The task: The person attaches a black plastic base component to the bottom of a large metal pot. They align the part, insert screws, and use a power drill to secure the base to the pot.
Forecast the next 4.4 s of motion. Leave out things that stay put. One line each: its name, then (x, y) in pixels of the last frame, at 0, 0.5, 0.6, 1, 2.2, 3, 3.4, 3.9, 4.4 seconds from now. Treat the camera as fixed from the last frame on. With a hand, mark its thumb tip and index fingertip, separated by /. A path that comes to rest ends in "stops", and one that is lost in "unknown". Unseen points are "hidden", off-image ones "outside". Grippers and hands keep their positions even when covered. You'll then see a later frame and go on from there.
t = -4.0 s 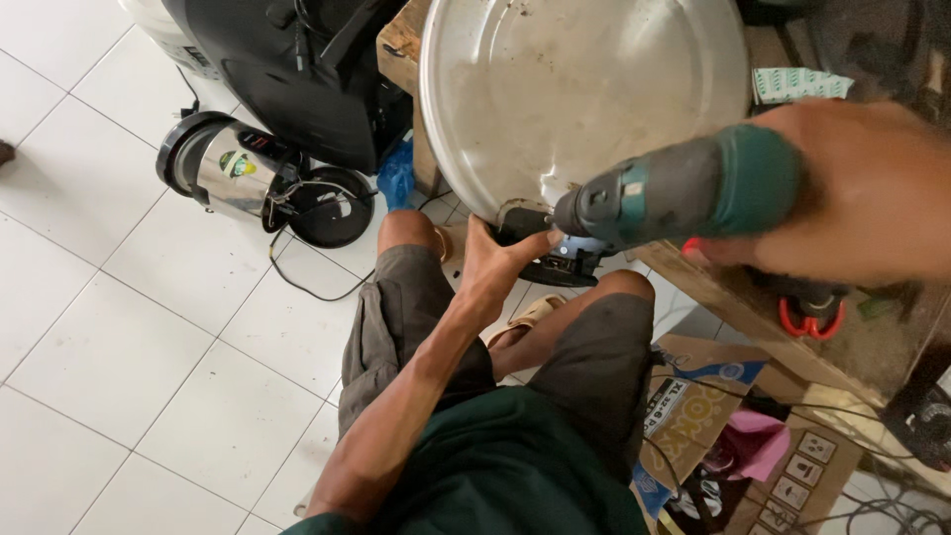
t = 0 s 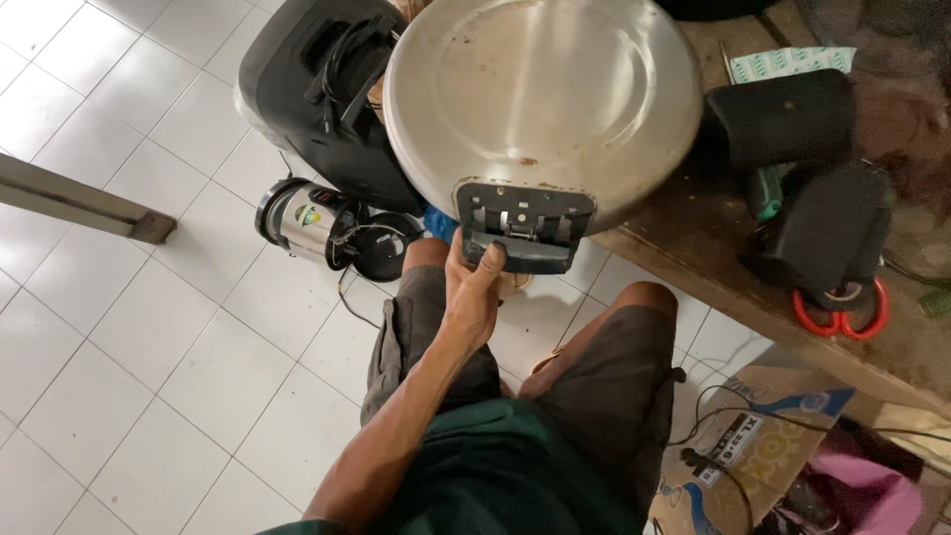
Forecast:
round steel pot lid with black latch: (541, 116) (547, 91) (544, 79) (536, 48) (509, 55) (523, 64) (536, 71) (534, 61) (525, 49)
black plastic cover piece: (825, 226) (825, 226) (825, 226) (825, 226) (825, 226) (825, 226) (825, 226) (872, 211) (865, 163)
left hand: (498, 249)/(489, 229) (493, 220)/(495, 191) (481, 200)/(494, 167) (468, 151)/(484, 121) (477, 183)/(495, 144) (458, 220)/(470, 193) (446, 217)/(470, 178) (449, 199)/(477, 153) (408, 160)/(463, 117)

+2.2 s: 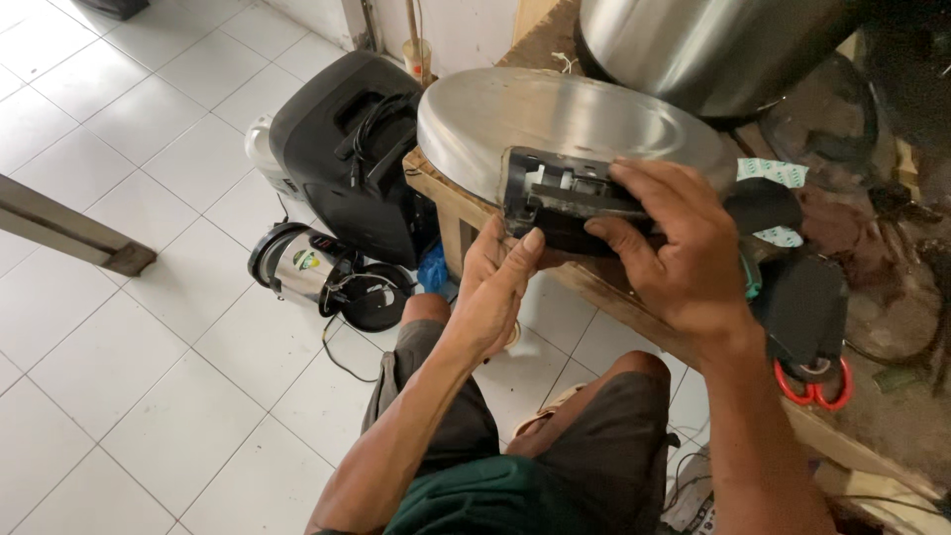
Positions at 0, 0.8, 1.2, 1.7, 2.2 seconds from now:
black plastic cover piece: (805, 306) (805, 306) (805, 306) (829, 293) (829, 254)
left hand: (537, 241)/(543, 211) (499, 272)/(507, 250) (494, 268)/(510, 237) (504, 253)/(520, 217) (475, 217)/(520, 187)
right hand: (596, 228)/(614, 178) (562, 265)/(603, 214) (741, 306)/(790, 289) (798, 322)/(859, 315) (847, 330)/(876, 279)

